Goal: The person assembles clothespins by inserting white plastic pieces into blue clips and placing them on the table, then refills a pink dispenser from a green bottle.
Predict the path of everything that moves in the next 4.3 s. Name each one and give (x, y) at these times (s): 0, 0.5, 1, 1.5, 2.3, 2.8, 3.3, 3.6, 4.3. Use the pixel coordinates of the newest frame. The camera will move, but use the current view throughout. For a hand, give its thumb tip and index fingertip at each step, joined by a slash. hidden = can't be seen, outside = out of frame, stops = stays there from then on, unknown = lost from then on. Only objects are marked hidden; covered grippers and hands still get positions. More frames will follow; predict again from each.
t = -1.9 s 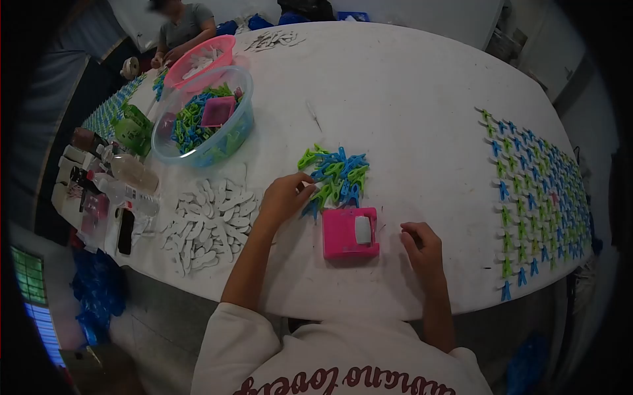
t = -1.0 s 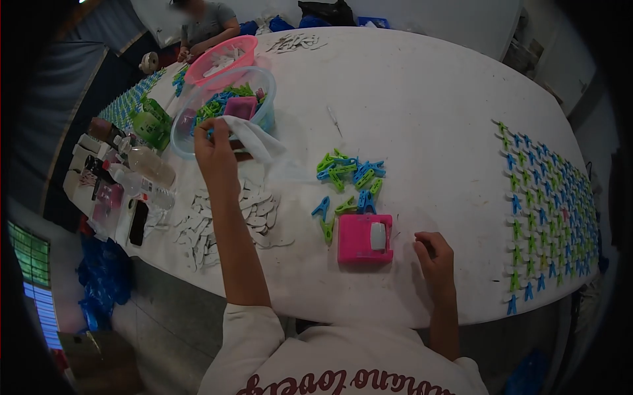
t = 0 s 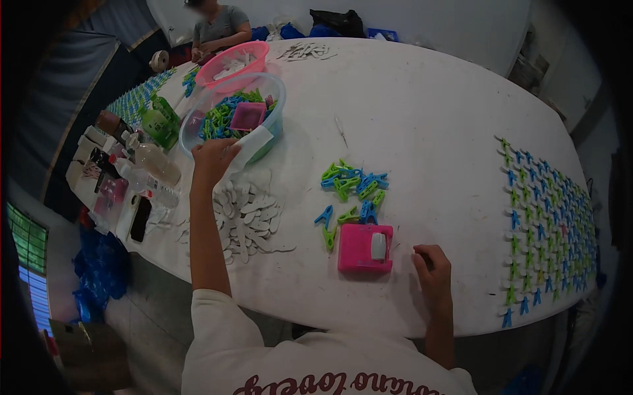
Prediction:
white cloth wipe: (247, 150) (240, 166) (231, 163) stops
bunch of blue and green clips: (353, 193) (353, 193) (355, 196) (351, 190) (330, 188) (327, 190) (316, 187) (306, 184) (310, 187)
left hand: (238, 147)/(235, 140) (233, 145)/(229, 134) (352, 222)/(360, 191) (315, 216)/(329, 196) (339, 192)/(344, 181) (354, 218)/(366, 206) (354, 206)/(362, 200) (336, 203)/(341, 194) (289, 330)/(296, 332)
right hand: (418, 256)/(419, 249) (417, 255)/(417, 248) (417, 254)/(417, 249) (416, 254)/(417, 248) (416, 256)/(416, 249) (416, 255)/(418, 249) (414, 257)/(415, 251) (413, 258)/(414, 252) (378, 273)/(376, 225)

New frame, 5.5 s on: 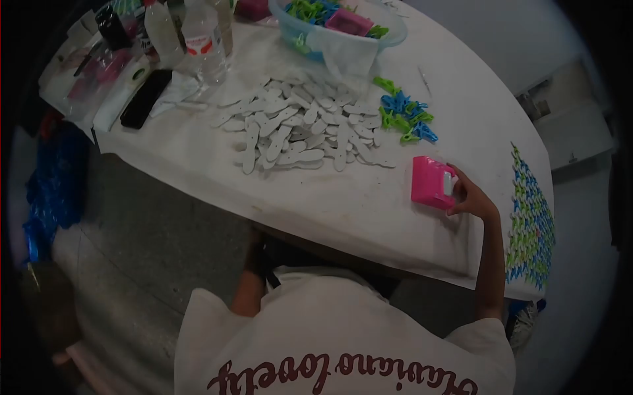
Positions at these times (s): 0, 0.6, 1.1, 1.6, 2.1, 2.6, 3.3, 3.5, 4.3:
pink roller dispenser: (433, 184) (408, 189) (398, 183) (425, 177) (413, 174) (410, 152) (406, 154) stops
flat white plastic piece: hidden hidden hidden (435, 149) (448, 136) (439, 152) (426, 148) (424, 151) (419, 159)
left hand: (243, 228)/(246, 222) (384, 146)/(391, 127) (377, 143)/(373, 136) (421, 151)/(432, 145) (390, 197)/(424, 137) (391, 173)/(416, 118) (413, 147)/(429, 136) (407, 147)/(424, 138) (402, 157)/(414, 151)
right hand: (450, 215)/(453, 163) (423, 222)/(433, 175) (414, 215)/(425, 164) (437, 167)/(455, 136) (453, 152)/(456, 143) (433, 156)/(441, 151) (420, 158)/(426, 154) (420, 162)/(426, 154) (424, 173)/(429, 163)

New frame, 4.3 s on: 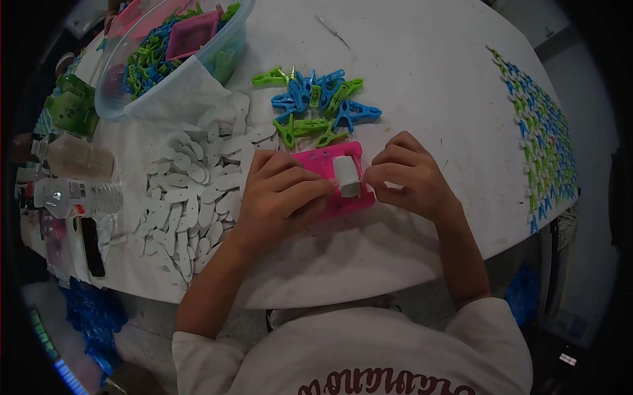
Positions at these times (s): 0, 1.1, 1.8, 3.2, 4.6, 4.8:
pink roller dispenser: (333, 181) (333, 181) (333, 181) (333, 181) (321, 185) (319, 190)
flat white plastic piece: (349, 184) (318, 189) (301, 155) (309, 161) (369, 157) (355, 156)
blue clothespin: (359, 113) (359, 113) (374, 123) (338, 159) (391, 162) (379, 161)
left hand: (320, 198)/(330, 188) (321, 195)/(320, 180) (298, 175)/(292, 161) (307, 183)/(299, 170) (305, 216)/(316, 149) (302, 216)/(310, 146)
right hand: (370, 190)/(369, 180) (331, 195)/(304, 176) (366, 136)/(367, 105) (350, 173)/(357, 131) (373, 167)/(365, 152) (359, 167)/(349, 151)

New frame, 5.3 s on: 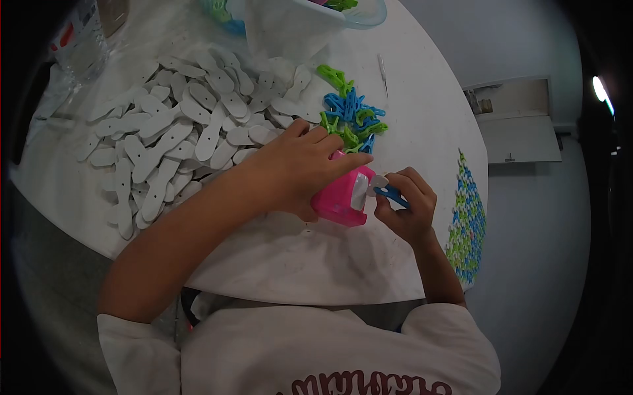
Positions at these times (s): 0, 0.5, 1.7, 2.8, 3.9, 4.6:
flat white plastic piece: (376, 185) (366, 187) (395, 195) (410, 196) (391, 173) (439, 167)
blue clothespin: (392, 196) (381, 196) (409, 201) (411, 203) (395, 195) (443, 170)
left hand: (306, 212)/(368, 157) (305, 210)/(344, 154) (313, 212)/(340, 163) (381, 216)/(405, 133) (377, 184)/(386, 134) (355, 170)/(364, 91)
right hand: (383, 195)/(387, 179) (375, 201)/(377, 185) (404, 209)/(406, 197) (403, 209)/(403, 194) (383, 205)/(410, 190) (443, 171)/(443, 176)

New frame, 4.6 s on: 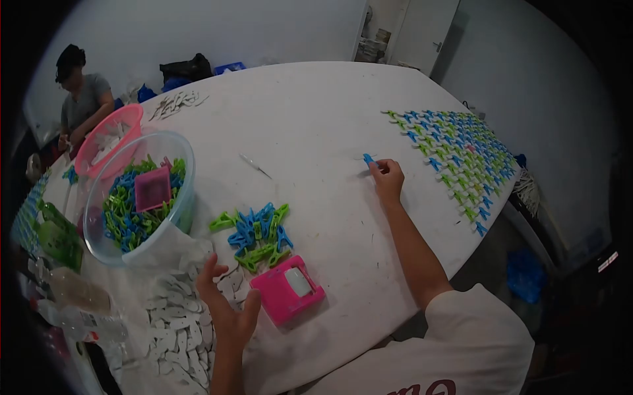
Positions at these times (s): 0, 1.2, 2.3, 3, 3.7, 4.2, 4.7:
flat white plastic piece: (365, 163) (363, 162) (379, 118) hidden hidden hidden hidden
blue clothespin: (370, 161) (370, 161) (383, 119) hidden hidden hidden hidden
flat white plastic piece: hidden hidden hidden hidden (242, 274) (282, 284) hidden
left hand: (254, 293)/(210, 256) (236, 288)/(205, 257) (245, 256)/(223, 231) (238, 293)/(225, 273) (234, 290)/(230, 276) (273, 299)/(266, 288) (292, 287)/(290, 276)
right hand: (370, 163)/(376, 164) (375, 168)/(379, 167) (386, 123)/(391, 128) (309, 191)/(306, 170) (263, 265)/(251, 246) (300, 277)/(290, 274) (299, 280)/(290, 273)

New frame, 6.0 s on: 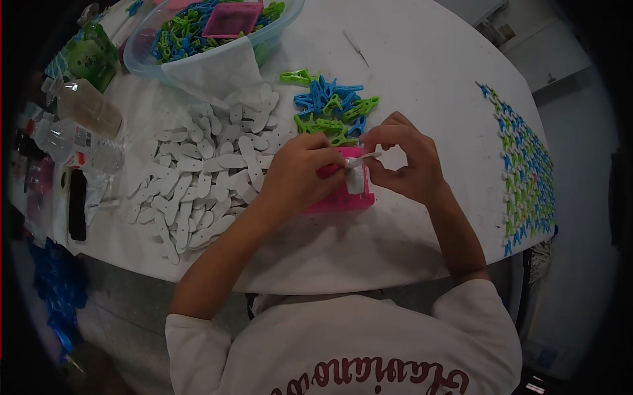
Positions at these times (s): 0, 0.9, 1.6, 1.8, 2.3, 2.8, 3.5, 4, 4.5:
flat white plastic piece: (358, 160) (347, 167) (350, 168) (354, 167) (383, 165) (337, 139) (318, 131) (355, 153) (345, 144)
green clothespin: hidden hidden hidden hidden hidden hidden (405, 102) (403, 136) (385, 133)
left hand: (339, 175)/(338, 167) (338, 179)/(340, 160) (335, 177)/(329, 146) (336, 172)/(334, 143) (359, 171)/(373, 142) (355, 172)/(355, 114) (339, 167)/(343, 110) (377, 183)/(376, 137) (371, 174)/(365, 136)
right hand: (368, 161)/(364, 142) (349, 170)/(337, 135) (370, 174)/(347, 142) (372, 173)/(350, 142) (394, 169)/(378, 138) (419, 121)/(426, 58) (397, 105)/(394, 84) (418, 139)/(416, 97) (402, 148)/(396, 99)

